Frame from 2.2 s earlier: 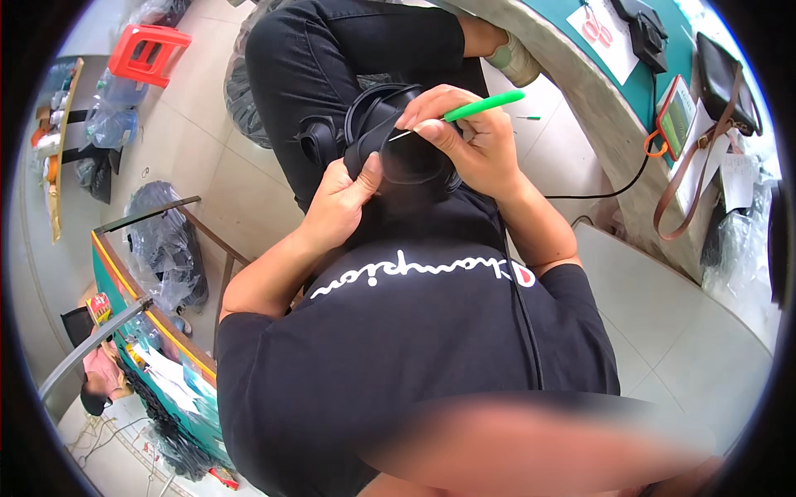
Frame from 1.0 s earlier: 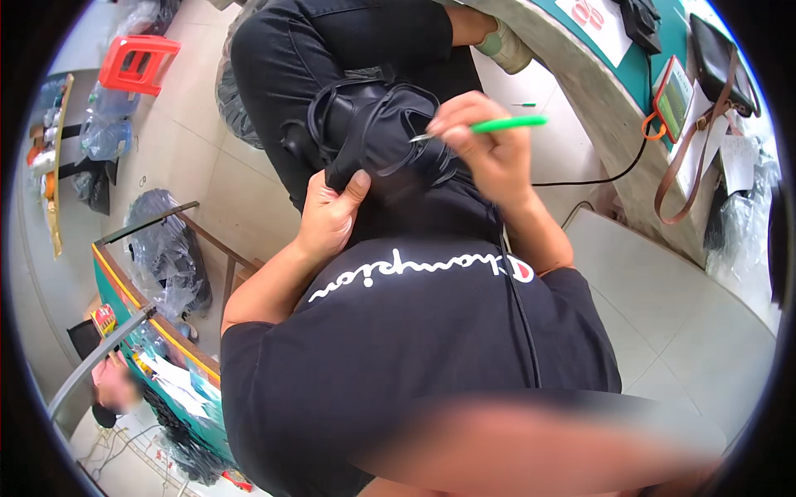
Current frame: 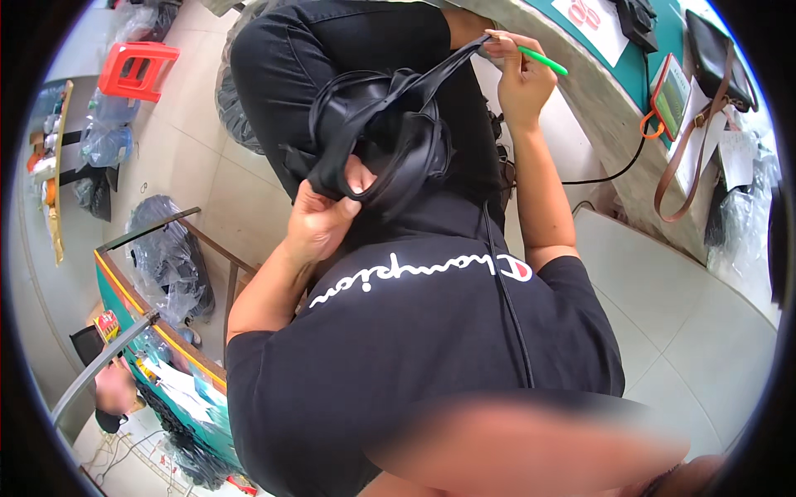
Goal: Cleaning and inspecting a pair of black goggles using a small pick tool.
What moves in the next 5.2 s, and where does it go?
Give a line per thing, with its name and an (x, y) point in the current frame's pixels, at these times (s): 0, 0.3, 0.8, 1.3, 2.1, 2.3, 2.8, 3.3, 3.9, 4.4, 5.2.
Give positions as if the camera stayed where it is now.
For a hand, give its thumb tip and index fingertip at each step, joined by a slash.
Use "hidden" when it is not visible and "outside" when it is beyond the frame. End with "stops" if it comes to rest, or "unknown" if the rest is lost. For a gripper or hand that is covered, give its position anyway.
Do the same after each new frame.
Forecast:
black rubber goggles: (383, 159) (382, 151) (395, 154) (382, 157) (410, 161) (395, 155) (393, 155) (391, 153) (386, 155) (391, 162) (380, 156)
green-handled pick tool: (530, 55) (540, 79) (505, 94) (526, 182) (519, 131) (456, 138) (448, 184) (537, 99) (441, 141) (551, 89) (444, 204)
left hand: (361, 204)/(362, 189) (354, 200)/(360, 179) (372, 185)/(359, 81) (353, 160)/(320, 86) (386, 179)/(401, 175) (382, 175)/(401, 174) (384, 176)/(402, 179) (343, 159)/(367, 154) (371, 175)/(374, 160) (363, 181)/(373, 165) (367, 180)/(370, 159)
right hand: (509, 42)/(501, 39) (524, 69)/(518, 73) (476, 83)/(462, 84) (489, 150)/(503, 147) (494, 126)/(486, 128) (423, 156)/(423, 154) (412, 161)/(411, 152) (531, 97)/(532, 99) (407, 160)/(406, 159) (511, 77)/(503, 72) (401, 184)/(399, 172)

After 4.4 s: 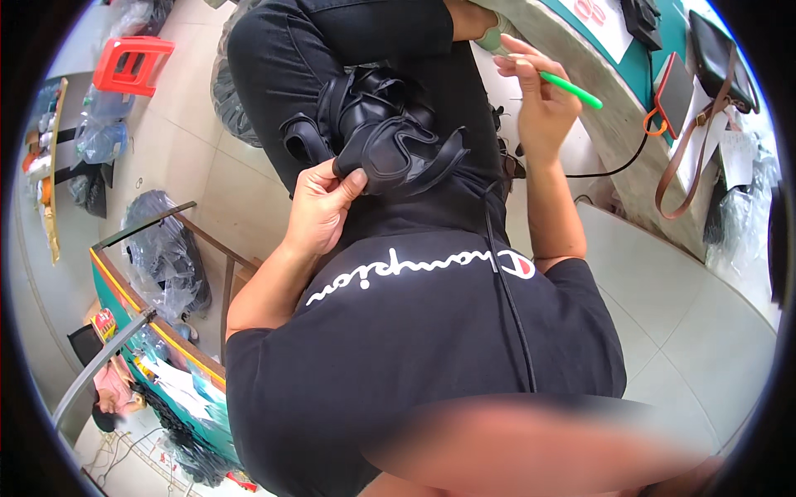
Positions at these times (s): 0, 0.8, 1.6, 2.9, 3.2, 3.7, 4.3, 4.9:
black rubber goggles: (391, 154) (380, 148) (377, 148) (372, 145) (372, 144) (379, 152) (366, 162) (365, 165)
green-handled pick tool: (555, 81) (446, 196) (528, 81) (443, 146) (436, 174) (536, 49) (589, 144) (551, 114)
left hand: (362, 173)/(372, 157) (366, 172)/(369, 151) (338, 186)/(342, 159) (370, 171)/(370, 157) (371, 172)/(370, 154) (321, 194)/(325, 160) (289, 142)/(335, 111) (290, 143)/(321, 153)
right hand: (514, 68)/(505, 63) (401, 176)/(400, 165) (518, 81)/(517, 84) (404, 155)/(405, 151) (402, 165)/(402, 155) (513, 38)/(508, 36) (570, 179)/(580, 184) (535, 116)/(536, 115)

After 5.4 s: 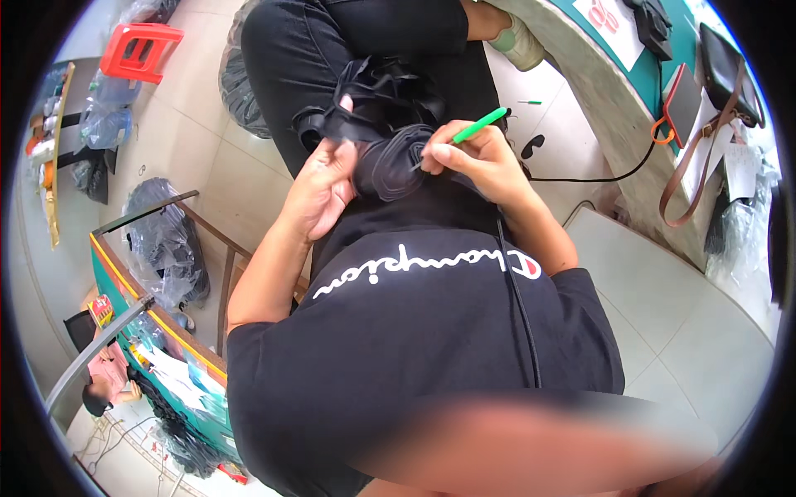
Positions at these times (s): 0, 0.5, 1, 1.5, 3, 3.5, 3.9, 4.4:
black rubber goggles: (388, 159) (393, 148) (394, 144) (391, 139) (385, 142) (394, 143) (380, 130) (347, 110)
green-handled pick tool: (465, 134) (460, 143) (455, 173) (472, 155) (545, 95) (527, 103) (434, 142) hidden
left hand: (358, 150)/(354, 109) (391, 186)/(341, 97) (392, 185)/(345, 99) (387, 172)/(337, 96) (377, 179)/(330, 96) (360, 190)/(326, 91) (365, 174)/(353, 96) (283, 120)/(296, 99)
right hand: (438, 151)/(433, 156) (424, 156)/(419, 155) (414, 173)/(415, 160) (425, 154)/(424, 145) (526, 72)/(522, 70) (526, 118)/(504, 126) (398, 141)/(418, 130) (590, 98)/(590, 108)

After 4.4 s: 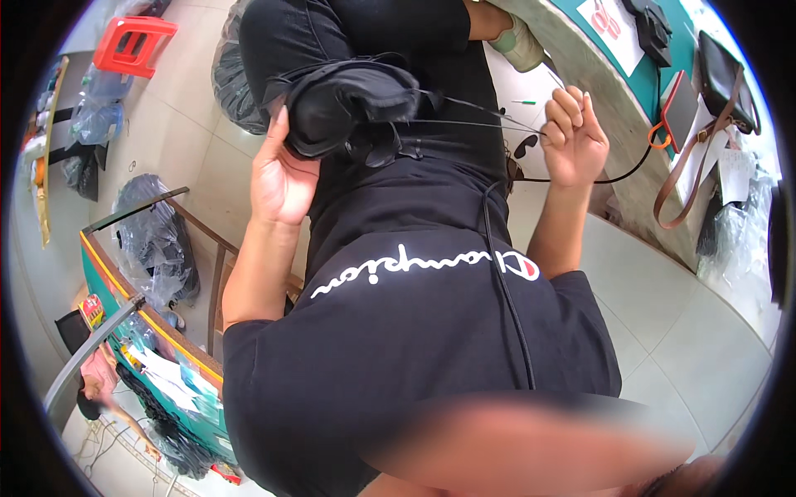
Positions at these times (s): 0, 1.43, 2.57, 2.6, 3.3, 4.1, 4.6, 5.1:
black rubber goggles: (348, 107) (412, 175) (427, 116) (427, 119) (426, 133) (417, 146) (418, 148) (425, 146)
green-handled pick tool: hidden (515, 152) (555, 139) (560, 157) (524, 109) (514, 110) (512, 107) (512, 177)
left hand: (282, 115)/(296, 95) (375, 154)/(406, 150) (399, 85)/(428, 88) (400, 85)/(430, 87) (425, 131)/(450, 127) (416, 149)/(432, 151) (413, 147)/(431, 155) (435, 153)/(444, 134)
right hand: (591, 103)/(591, 113) (469, 133)/(501, 152) (528, 94)/(540, 122) (539, 105)/(536, 121) (495, 113)/(486, 119) (487, 115)/(476, 125) (485, 116)/(472, 125) (461, 135)/(468, 128)

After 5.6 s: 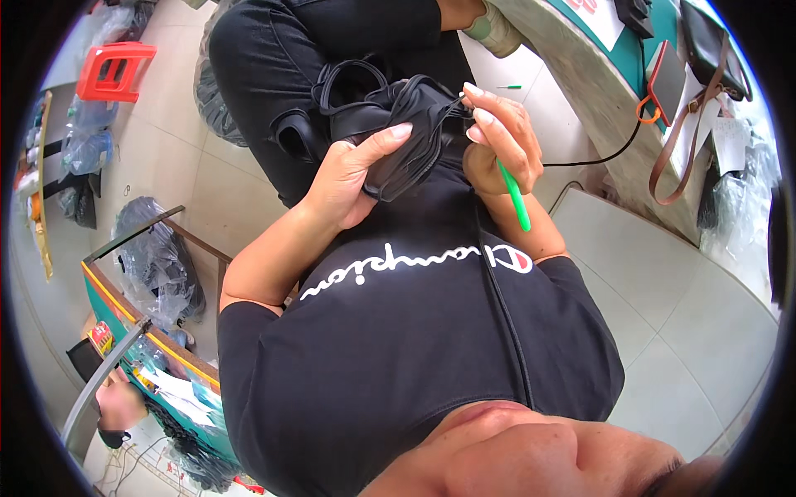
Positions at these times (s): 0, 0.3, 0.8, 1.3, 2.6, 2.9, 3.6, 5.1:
black rubber goggles: (403, 134) (378, 122) (375, 117) (361, 124) (364, 126) (302, 159) (378, 198) (382, 218)
green-handled pick tool: (507, 181) (516, 129) (512, 115) (473, 124) (443, 138) (625, 22) (491, 131) (444, 147)
pink-handled scissors: (581, 2) (581, 2) (581, 2) hidden hidden hidden (420, 139) (396, 156)
left hand: (400, 131)/(419, 115) (322, 102)/(396, 91) (371, 133)/(378, 118) (317, 115)/(345, 96) (316, 109)/(327, 93) (278, 130)/(290, 121) (384, 148)/(402, 162) (395, 179)/(415, 188)
right hand: (477, 114)/(484, 113) (465, 106)/(461, 96) (466, 108)/(456, 100) (422, 105)/(414, 106) (410, 175)/(401, 127) outside (465, 114)/(434, 93) (416, 139)/(386, 124)

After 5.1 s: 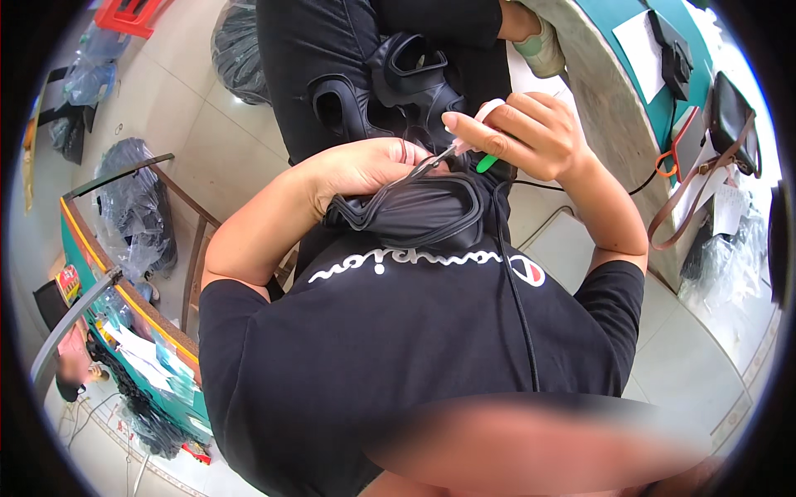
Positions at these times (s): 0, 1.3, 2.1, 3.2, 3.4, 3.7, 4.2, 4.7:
black rubber goggles: (413, 209) (404, 164) (401, 123) (349, 91) (336, 83) (351, 81) (391, 119) (405, 120)
green-handled pick tool: (498, 154) (467, 111) (457, 107) (497, 152) (544, 180) (556, 205) (515, 109) (527, 103)
pink-handled scissors: (453, 150) (442, 124) (441, 124) (501, 173) (543, 199) (550, 225) (475, 103) (469, 103)
left hand: (437, 173)/(452, 186) (413, 102)/(428, 113) (413, 164)/(418, 106) (326, 55)/(321, 65) (294, 45)/(295, 55) (306, 47)/(326, 51) (372, 68)/(399, 78) (393, 98)/(421, 95)
right hand: (467, 138)/(452, 116) (442, 138)/(437, 106) (417, 141)/(425, 112) (460, 203)/(483, 178) (521, 242)/(526, 213) (559, 246)/(542, 231) (499, 105)/(480, 70) (498, 77)/(484, 49)

